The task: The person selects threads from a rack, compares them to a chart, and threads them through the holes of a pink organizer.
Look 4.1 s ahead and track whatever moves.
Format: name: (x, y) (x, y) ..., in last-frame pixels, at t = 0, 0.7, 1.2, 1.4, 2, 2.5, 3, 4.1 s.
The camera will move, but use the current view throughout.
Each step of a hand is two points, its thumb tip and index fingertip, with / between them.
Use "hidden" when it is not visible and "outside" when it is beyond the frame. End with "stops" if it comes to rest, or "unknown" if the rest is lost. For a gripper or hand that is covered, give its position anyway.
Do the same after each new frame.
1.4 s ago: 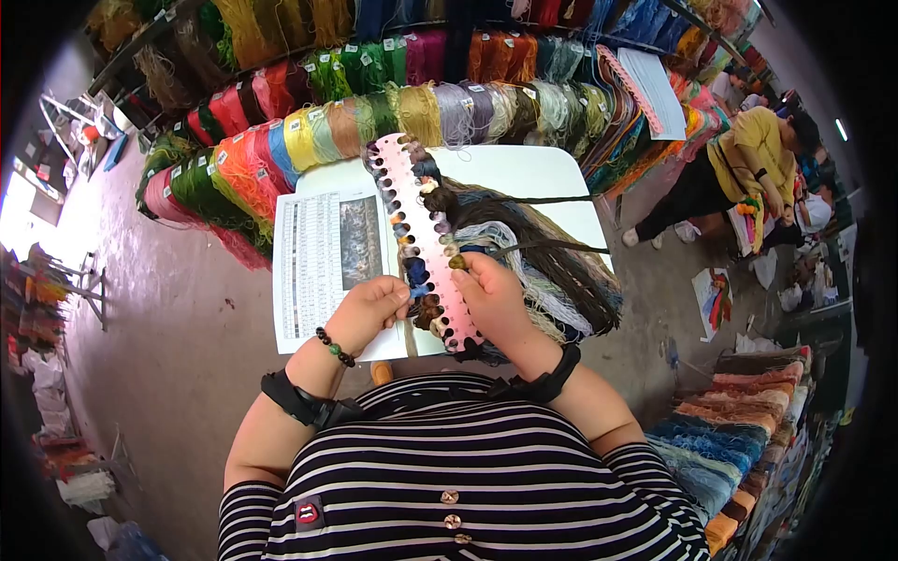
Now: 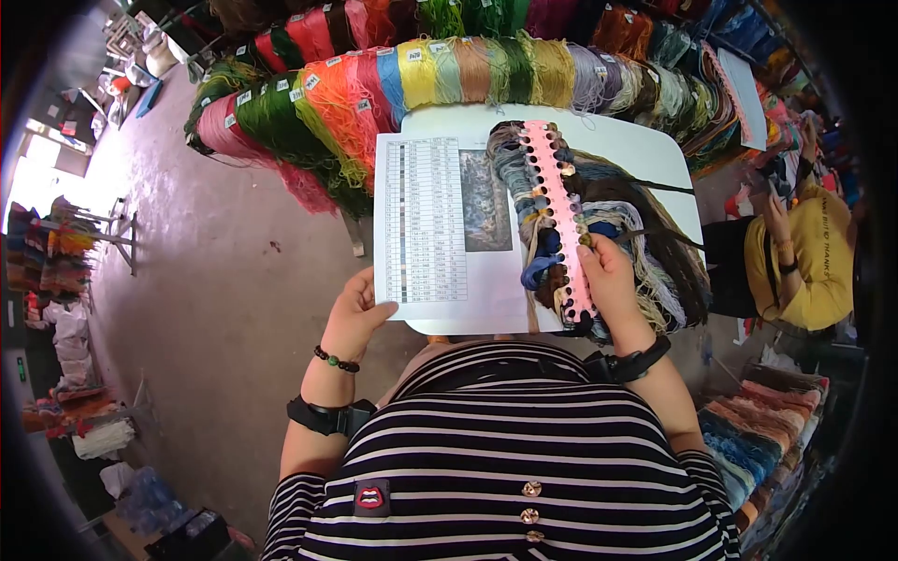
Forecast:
printed paper color chart: (452, 229) (454, 230) (455, 230) (455, 231) (457, 228) (470, 226) stops
dark brown thread skein: (645, 233) (645, 233) (645, 233) (645, 233) (645, 233) (645, 233) (645, 227) (668, 326)
left hand: (394, 305)/(391, 267) (396, 306)/(393, 270) (395, 303)/(395, 268) (395, 302)/(394, 268) (380, 300)/(374, 281) (356, 323)/(353, 308) (355, 312)/(351, 295) (731, 369)/(726, 360)
right hand: (580, 250)/(578, 242) (580, 250)/(578, 243) (579, 250)/(579, 243) (580, 250)/(581, 245) (581, 251)/(584, 248) (693, 207)/(691, 202) (628, 242)/(630, 231) (753, 352)/(743, 350)

